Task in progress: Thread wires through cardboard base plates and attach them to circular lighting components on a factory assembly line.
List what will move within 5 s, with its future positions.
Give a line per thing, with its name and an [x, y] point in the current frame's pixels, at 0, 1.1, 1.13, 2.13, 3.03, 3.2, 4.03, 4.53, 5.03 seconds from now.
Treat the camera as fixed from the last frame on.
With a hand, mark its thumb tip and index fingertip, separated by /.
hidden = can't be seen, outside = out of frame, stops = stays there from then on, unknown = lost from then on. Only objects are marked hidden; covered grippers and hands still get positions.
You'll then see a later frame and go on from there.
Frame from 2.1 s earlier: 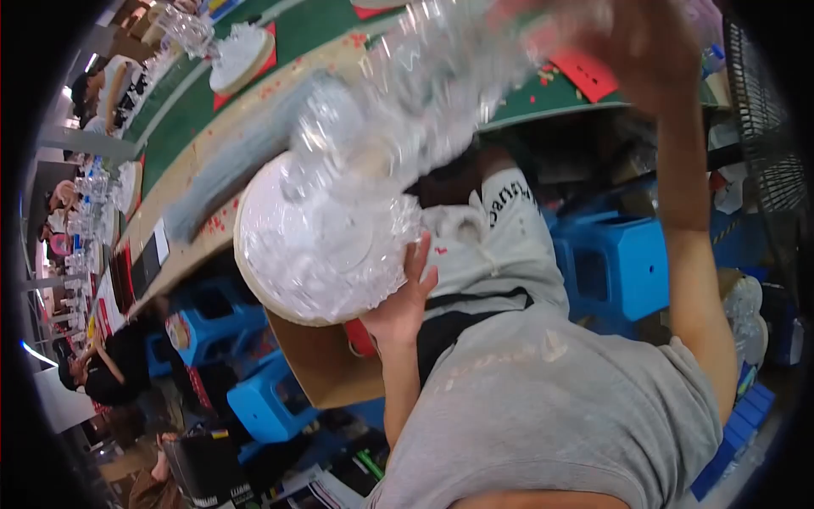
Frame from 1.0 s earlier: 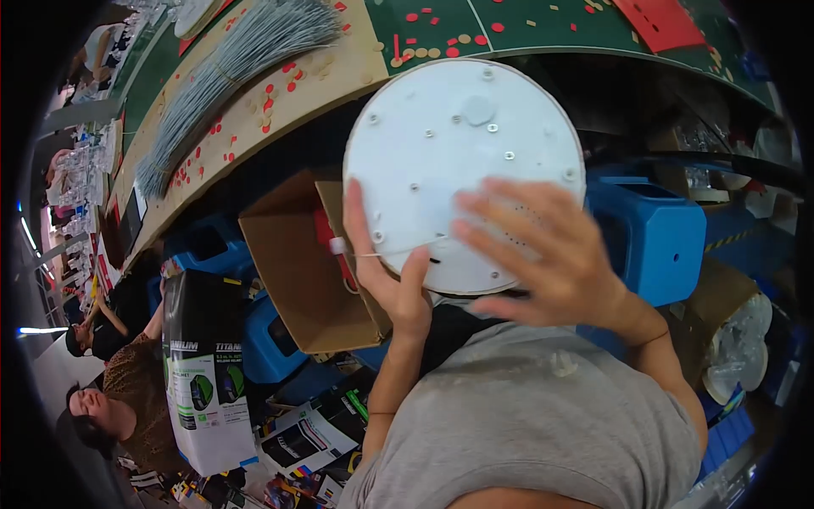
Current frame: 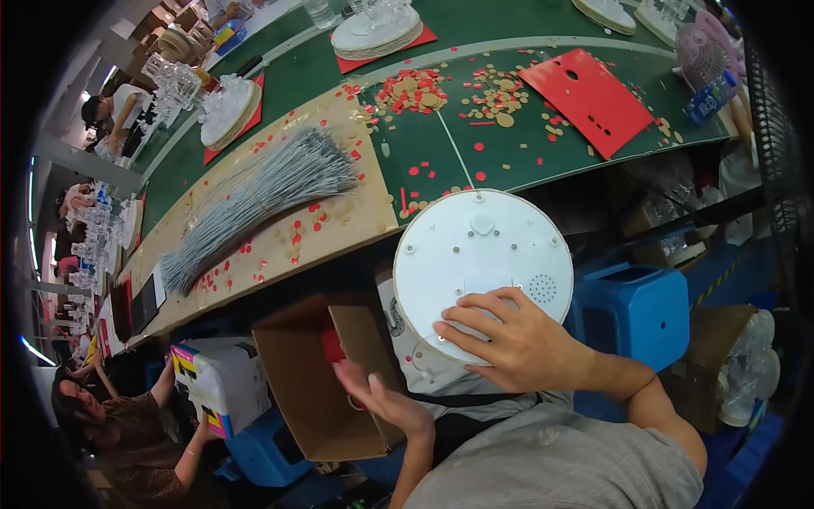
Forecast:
clear plastic light ornament with round white base: [483, 271] [464, 271] [464, 281] hidden hidden hidden hidden hidden hidden
brown cardboard base plate with holes: hidden [620, 68] [648, 86] [477, 283] [466, 292] [470, 298] [462, 310] [459, 309] [460, 301]
left hand: [363, 373]/[351, 349] [403, 341]/[425, 359] [406, 341]/[428, 361] [408, 356]/[422, 353] [420, 358]/[409, 303] [426, 361]/[413, 309] [388, 304]/[365, 268] [411, 352]/[405, 310] [464, 348]/[464, 301]
right hand: [473, 367]/[441, 325] [663, 109]/[660, 96] [692, 121]/[685, 106] [554, 310]/[562, 254] [555, 311]/[548, 253] [560, 299]/[542, 258] [519, 293]/[495, 268] [530, 262]/[523, 246] [543, 238]/[553, 248]

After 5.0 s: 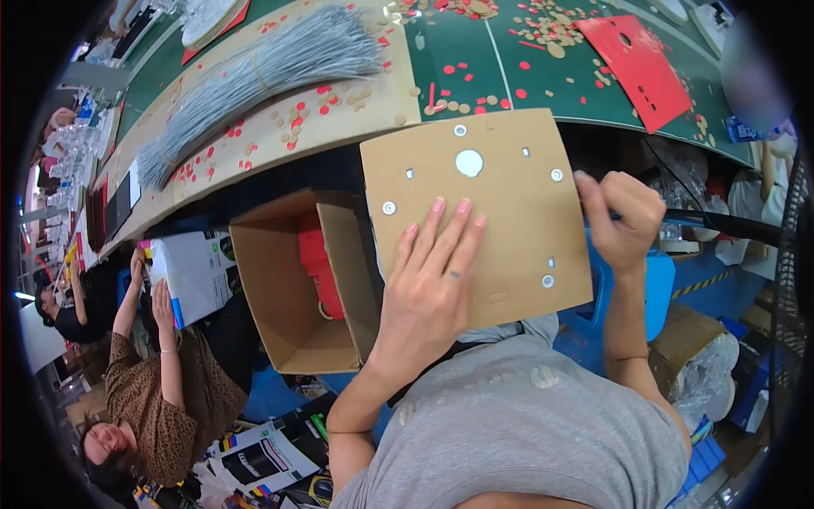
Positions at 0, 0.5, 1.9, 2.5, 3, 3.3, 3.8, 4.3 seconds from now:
brown cardboard base plate with holes: [478, 219] [483, 209] [486, 200] [486, 205] [488, 207] [488, 206] [489, 202] [491, 197]
thin silver wire tie: hidden hidden hidden [683, 238] [655, 230] [652, 224] [650, 223] hidden
left hand: [472, 271]/[484, 220] [461, 247]/[464, 242] [516, 298]/[532, 233] [497, 301]/[535, 258] [489, 301]/[534, 259] [488, 303]/[532, 258] [492, 302]/[531, 259] [495, 297]/[535, 255]
right hand: [580, 177]/[588, 191] [462, 8]/outside unknown

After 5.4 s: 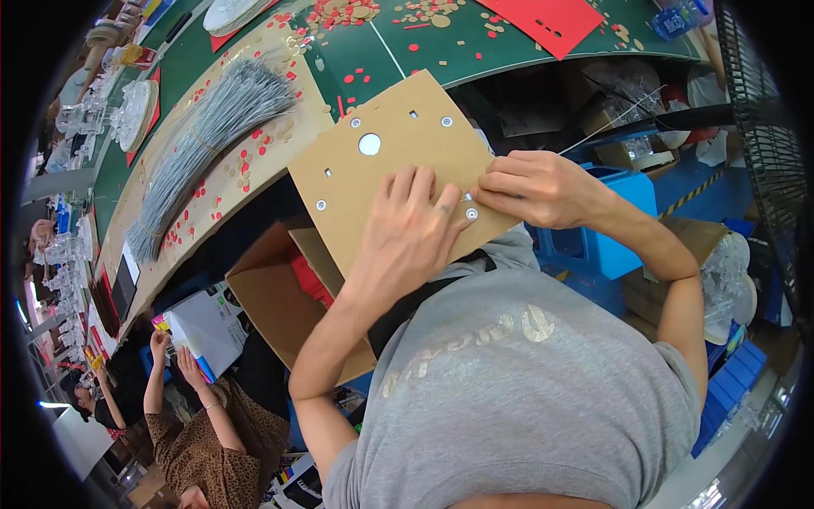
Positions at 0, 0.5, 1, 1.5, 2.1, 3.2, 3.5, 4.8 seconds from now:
brown cardboard base plate with holes: [402, 172] [405, 170] [416, 182] [415, 194] [424, 196] [419, 196] stops
thin silver wire tie: [579, 144] [569, 161] [542, 173] [508, 188] [514, 191] [510, 189] [508, 194] [502, 214]
left hand: [461, 224]/[443, 193] [450, 225]/[451, 207] [401, 249]/[394, 246] [399, 265]/[326, 212] [408, 266]/[333, 205] [406, 278]/[336, 206] [408, 276]/[346, 214] [363, 229]/[339, 183]
right hand: [505, 209]/[479, 189] [489, 248]/[467, 187] [468, 240]/[445, 209] [451, 254]/[422, 248] [461, 266]/[425, 248] [466, 260]/[431, 246] [452, 263]/[423, 252] [591, 172]/[565, 172]

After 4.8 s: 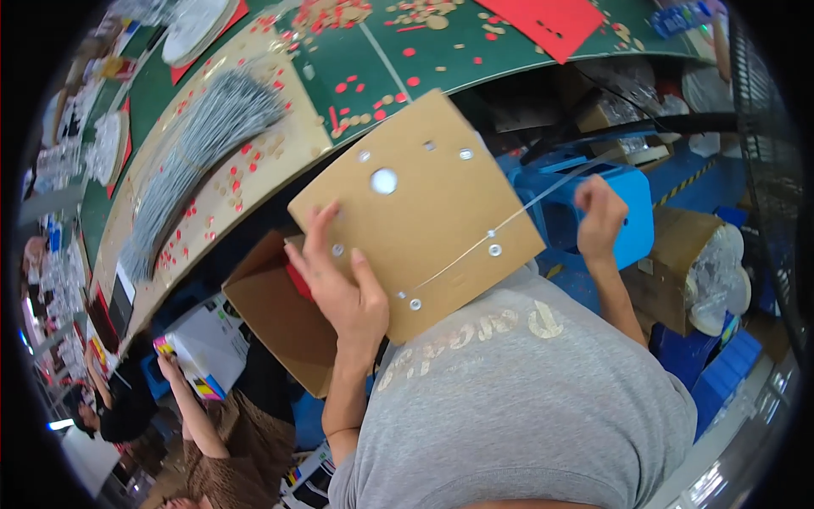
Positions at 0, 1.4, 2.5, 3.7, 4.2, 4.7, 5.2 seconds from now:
brown cardboard base plate with holes: [417, 216] [425, 220] [427, 221] [429, 228] stops
thin silver wire tie: [502, 225] [531, 211] [541, 207] [521, 235] [515, 232] [519, 236] [523, 231]
left hand: [363, 251]/[337, 207] [461, 235]/[437, 165] [465, 239]/[442, 162] [377, 199]/[374, 199] [355, 203]/[327, 163] [367, 211]/[327, 160] [367, 211]/[328, 158]
right hand: [592, 184]/[565, 180] [481, 158]/[463, 142] [495, 157]/[477, 144] [424, 190]/[405, 185] [421, 185]/[390, 184] [428, 205]/[385, 192] [425, 204]/[379, 194]

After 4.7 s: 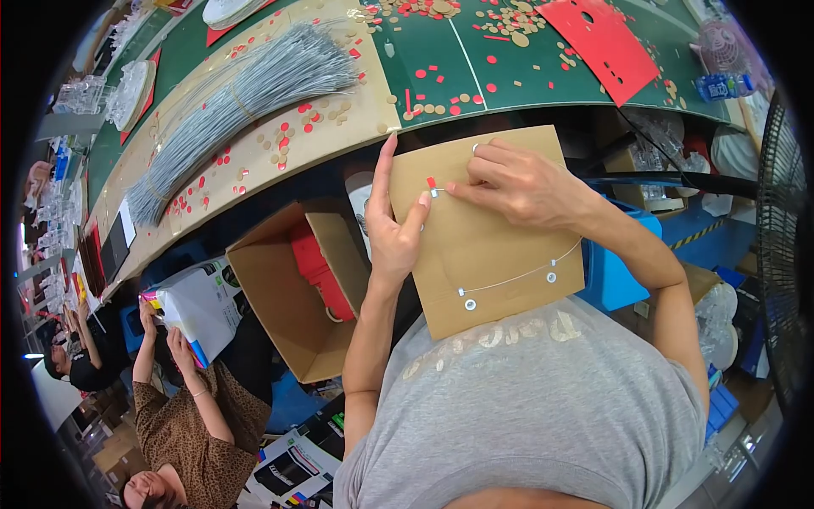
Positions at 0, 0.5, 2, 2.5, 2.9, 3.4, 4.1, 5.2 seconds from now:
brown cardboard base plate with holes: [486, 233] [485, 229] [481, 208] [483, 210] [487, 214] [486, 222] [482, 246] [479, 236]
thin silver wire tie: [567, 252] [572, 248] [557, 207] [534, 194] [539, 201] [514, 275] [494, 308] [502, 301]
left hand: [426, 197]/[396, 137] [426, 197]/[398, 135] [390, 196]/[397, 171] [385, 196]/[384, 191] [390, 187]/[404, 205] [426, 225]/[422, 204] [437, 202]/[433, 192] [448, 196]/[453, 190]
right hand: [487, 205]/[451, 182] [484, 203]/[444, 183] [551, 213]/[568, 186] [531, 224]/[537, 190] [536, 238]/[547, 209] [468, 209]/[445, 153] [495, 188]/[484, 165] [479, 197]/[471, 186]

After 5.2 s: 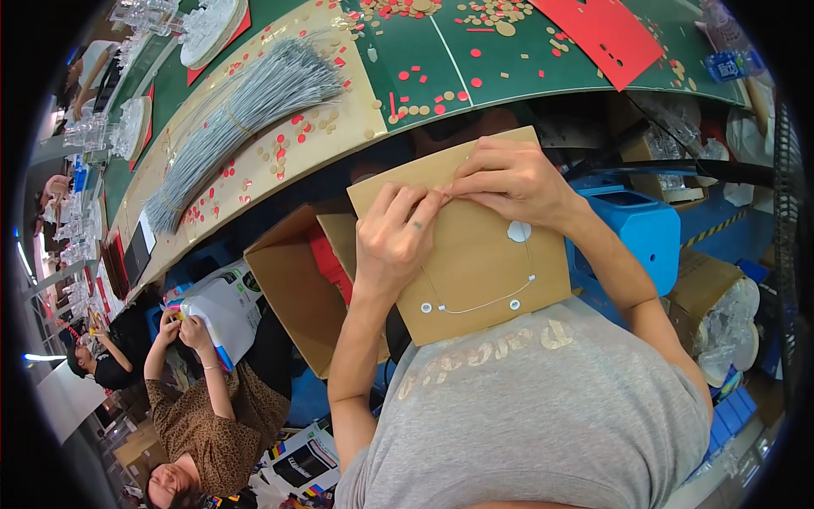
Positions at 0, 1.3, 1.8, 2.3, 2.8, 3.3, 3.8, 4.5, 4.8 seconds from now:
left hand: [433, 198]/[436, 192] [432, 203]/[429, 195] [406, 189]/[407, 189] [424, 196]/[430, 187] [432, 189]/[437, 177] [434, 183]/[433, 181] [425, 193]/[432, 180] [455, 204]/[448, 186] [430, 206]/[428, 179]
right hand: [464, 197]/[454, 187] [465, 194]/[466, 181] [473, 166]/[468, 159] [474, 173]/[465, 164] [467, 181]/[461, 174] [462, 176]/[461, 170] [458, 178]/[463, 169] [448, 169]/[447, 165] [462, 183]/[461, 173]

